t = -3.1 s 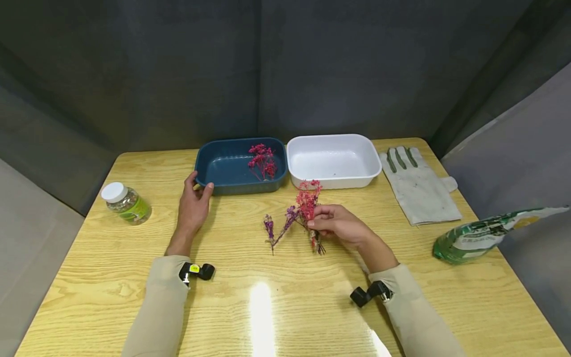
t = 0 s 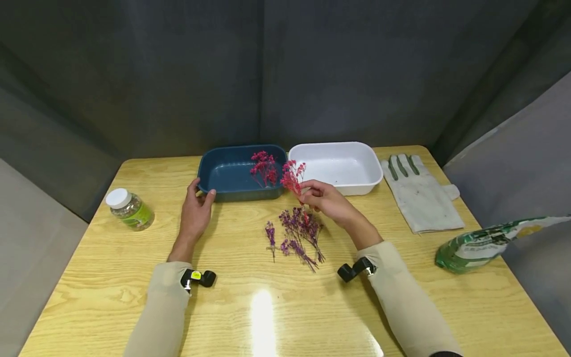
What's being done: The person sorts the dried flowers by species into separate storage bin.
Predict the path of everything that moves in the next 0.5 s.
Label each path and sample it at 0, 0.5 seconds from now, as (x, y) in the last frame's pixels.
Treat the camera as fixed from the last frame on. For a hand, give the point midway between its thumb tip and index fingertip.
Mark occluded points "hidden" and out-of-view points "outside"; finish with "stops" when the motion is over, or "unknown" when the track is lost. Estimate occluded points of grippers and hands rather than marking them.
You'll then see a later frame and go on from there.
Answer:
red dried flower sprig: (293, 178) (276, 163)
right hand: (307, 192) (293, 173)

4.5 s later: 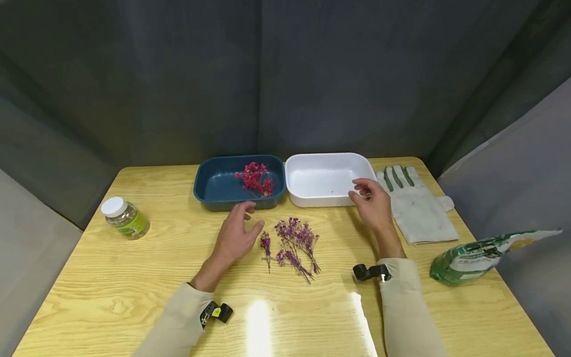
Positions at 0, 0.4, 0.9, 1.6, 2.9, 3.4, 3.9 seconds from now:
small purple dried flower sprig: (266, 245) (266, 245) (267, 244) (268, 243) (271, 230) (286, 210) (296, 183)
left hand: (268, 212) (273, 231) (276, 249) (277, 249) (279, 227) (294, 209) (301, 186)
right hand: (359, 186) (370, 186) (374, 185) stops

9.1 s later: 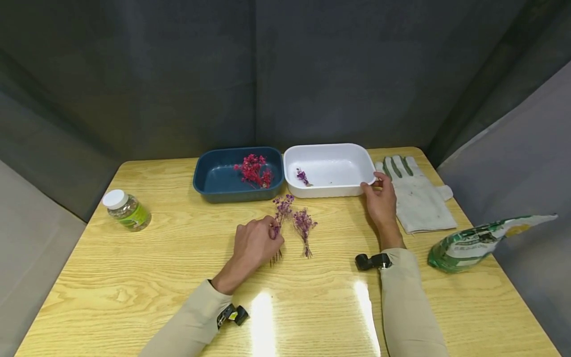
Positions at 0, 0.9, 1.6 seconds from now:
long bunch of purple dried flowers: (280, 217) (295, 183) (311, 158)
left hand: (286, 229) (299, 200) (310, 175)

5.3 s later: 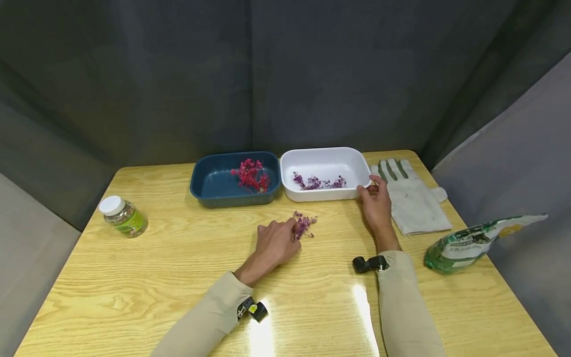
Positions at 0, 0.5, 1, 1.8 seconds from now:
bushy purple dried flower sprig: (302, 225) (304, 218) (308, 194) (312, 167)
left hand: (303, 234) (302, 225) (303, 204) (307, 176)

